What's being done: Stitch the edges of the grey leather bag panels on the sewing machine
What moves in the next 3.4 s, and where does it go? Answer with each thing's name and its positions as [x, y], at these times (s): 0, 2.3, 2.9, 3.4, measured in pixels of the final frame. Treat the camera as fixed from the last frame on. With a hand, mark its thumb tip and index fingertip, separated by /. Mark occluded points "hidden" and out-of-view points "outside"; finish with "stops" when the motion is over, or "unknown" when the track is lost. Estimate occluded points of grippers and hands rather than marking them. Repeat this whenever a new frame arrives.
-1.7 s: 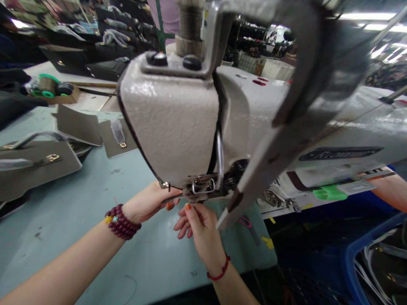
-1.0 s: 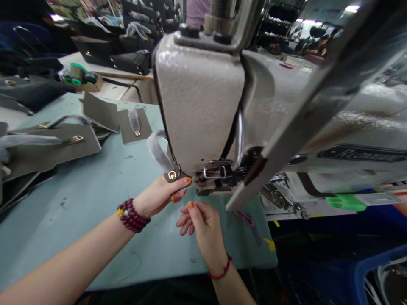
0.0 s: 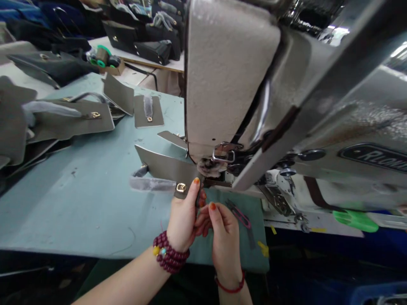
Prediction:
grey leather bag panel with wrapped handle: [169, 168] [163, 176] [141, 184] [146, 175]
left hand: [200, 179]/[203, 197] [165, 236]/[170, 210] [183, 192]/[191, 174] [186, 185]/[187, 172]
right hand: [211, 202]/[199, 214] [207, 202]/[203, 194] [197, 195]/[186, 201] [202, 187]/[191, 193]

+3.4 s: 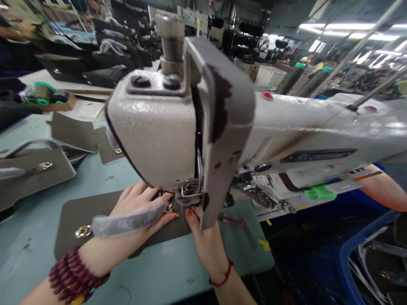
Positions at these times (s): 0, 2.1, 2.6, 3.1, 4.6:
grey leather bag panel with wrapped handle: [124, 220] [127, 222] [130, 215] [141, 207] [143, 209]
right hand: [189, 210]/[181, 219] [186, 213]/[174, 223] [185, 204]/[175, 218] stops

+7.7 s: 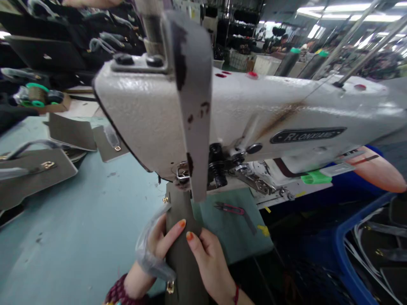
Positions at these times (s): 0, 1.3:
grey leather bag panel with wrapped handle: [184, 246] [179, 226]
left hand: [180, 224]/[181, 212] [182, 189]/[184, 183]
right hand: [189, 233]/[184, 246] [188, 203]/[189, 220]

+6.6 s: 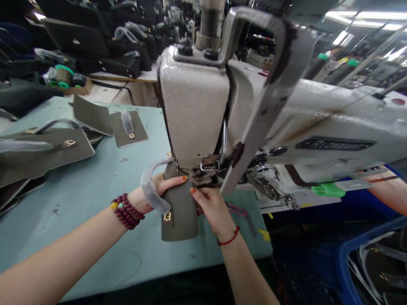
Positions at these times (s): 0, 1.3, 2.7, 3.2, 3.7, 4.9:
grey leather bag panel with wrapped handle: [179, 199] [183, 198] [181, 191] [182, 195] [191, 197] [186, 192]
left hand: [188, 180]/[191, 178] [191, 175]/[193, 173] [188, 173]/[194, 169] [189, 174]/[189, 173] [192, 186]/[191, 182] unknown

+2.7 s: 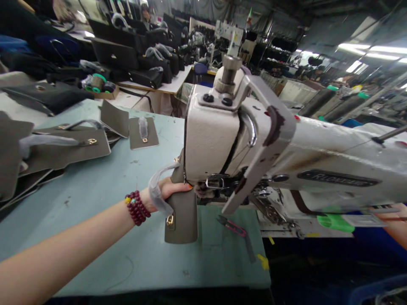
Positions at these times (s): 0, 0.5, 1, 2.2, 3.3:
grey leather bag panel with wrapped handle: [182, 202] [183, 206] [191, 209] [187, 203] [183, 207]
left hand: [192, 184]/[198, 181] [193, 185]/[193, 184] [194, 197]/[192, 193] unknown

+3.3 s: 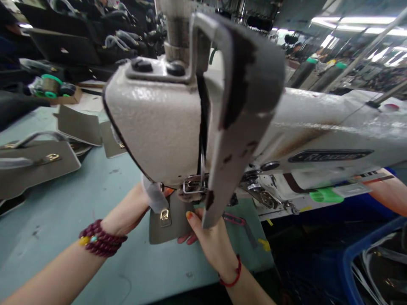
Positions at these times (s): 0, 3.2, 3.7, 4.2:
grey leather bag panel with wrapped handle: [173, 212] [154, 194] [155, 197] [154, 210]
left hand: [177, 189]/[178, 177] [177, 195]/[162, 212] [186, 208]/[185, 203] [150, 246]/[148, 225]
right hand: [186, 210]/[189, 227] [183, 214]/[176, 229] [191, 221]/[191, 240] [195, 206]/[197, 226]

